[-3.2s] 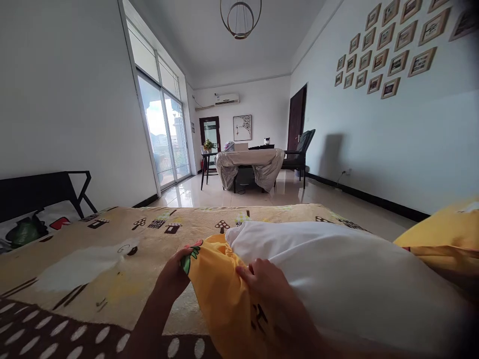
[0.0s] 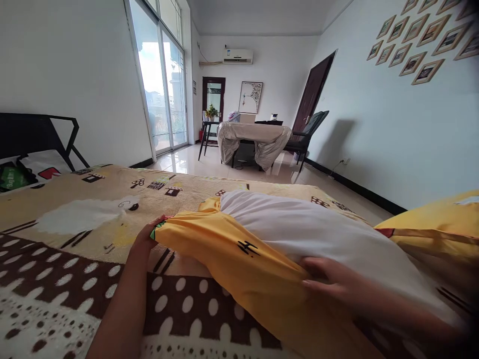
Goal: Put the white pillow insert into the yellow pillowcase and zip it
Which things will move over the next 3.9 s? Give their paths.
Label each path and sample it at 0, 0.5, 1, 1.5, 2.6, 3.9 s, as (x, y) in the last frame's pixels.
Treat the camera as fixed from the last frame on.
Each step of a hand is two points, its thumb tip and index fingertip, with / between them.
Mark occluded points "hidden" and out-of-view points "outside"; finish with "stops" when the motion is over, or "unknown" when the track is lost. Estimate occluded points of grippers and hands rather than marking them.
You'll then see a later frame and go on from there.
yellow printed pillowcase: (243, 271) (230, 265) (225, 259) (215, 258) (235, 252) (217, 268)
right hand: (301, 283)/(300, 285) (249, 261)/(254, 255) (236, 237)/(232, 241) (237, 276)/(228, 274) (244, 237)/(236, 236) (219, 260)/(214, 266)

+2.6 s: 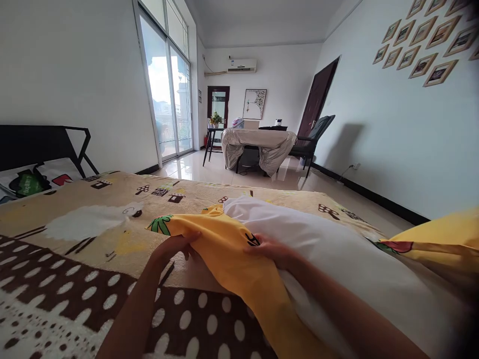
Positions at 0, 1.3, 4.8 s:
yellow printed pillowcase: (236, 264) (217, 282) (230, 279)
left hand: (202, 235)/(198, 252) (195, 272)/(189, 275) unknown
right hand: (245, 249)/(236, 247) (219, 273)/(214, 279) (241, 240)/(239, 248)

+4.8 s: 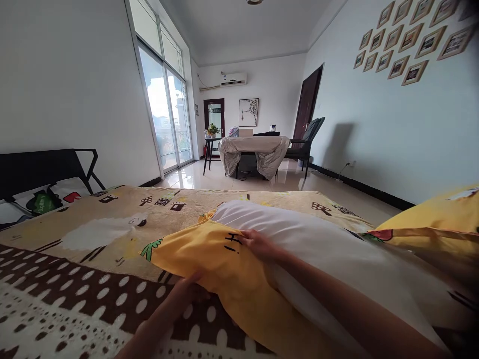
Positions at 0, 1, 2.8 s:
yellow printed pillowcase: (225, 271) (215, 273) (229, 281)
right hand: (233, 237)/(233, 244) (221, 260)/(219, 271) (281, 281)/(288, 295)

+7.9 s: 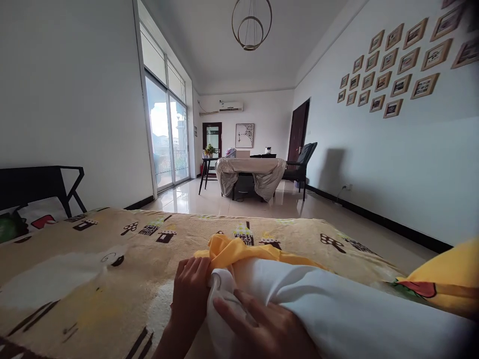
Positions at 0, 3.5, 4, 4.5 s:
yellow printed pillowcase: (236, 252) (252, 298) (258, 304) (247, 291)
white pillow insert: (337, 314) hidden hidden outside
left hand: (209, 266)/(213, 271) (191, 251)/(193, 246) (225, 274)/(226, 275) (215, 279)/(224, 271)

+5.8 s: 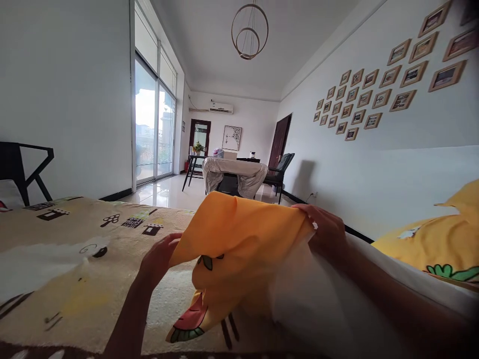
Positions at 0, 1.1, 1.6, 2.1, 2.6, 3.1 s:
yellow printed pillowcase: (236, 249) (256, 305) (260, 303) (256, 282) (238, 266) (219, 265)
white pillow insert: (352, 304) (370, 329) (370, 329) (370, 329) (370, 329) (359, 308)
left hand: (180, 241)/(187, 238) (245, 342)/(259, 324) (253, 322)/(269, 332) (230, 339)/(247, 284) (218, 262)/(215, 253) (195, 258)/(195, 247)
right hand: (305, 221)/(292, 211) (277, 263)/(238, 247) (268, 260)/(263, 268) (288, 216)/(292, 222) (286, 219)/(278, 219) (277, 275)/(285, 286)

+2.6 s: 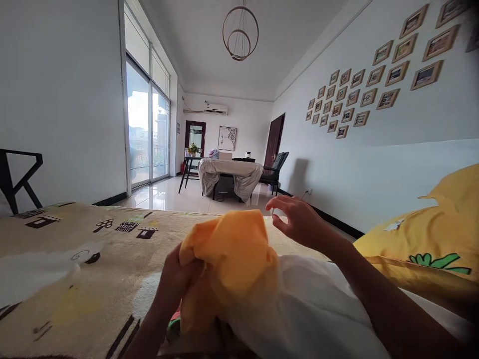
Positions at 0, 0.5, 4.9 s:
yellow printed pillowcase: (228, 264) (210, 264) (234, 289)
white pillow insert: (329, 309) (337, 298) (360, 284)
left hand: (208, 261)/(206, 253) (185, 258)/(186, 248) unknown
right hand: (274, 217)/(267, 216) (267, 271)/(274, 281) (273, 252)/(269, 250)

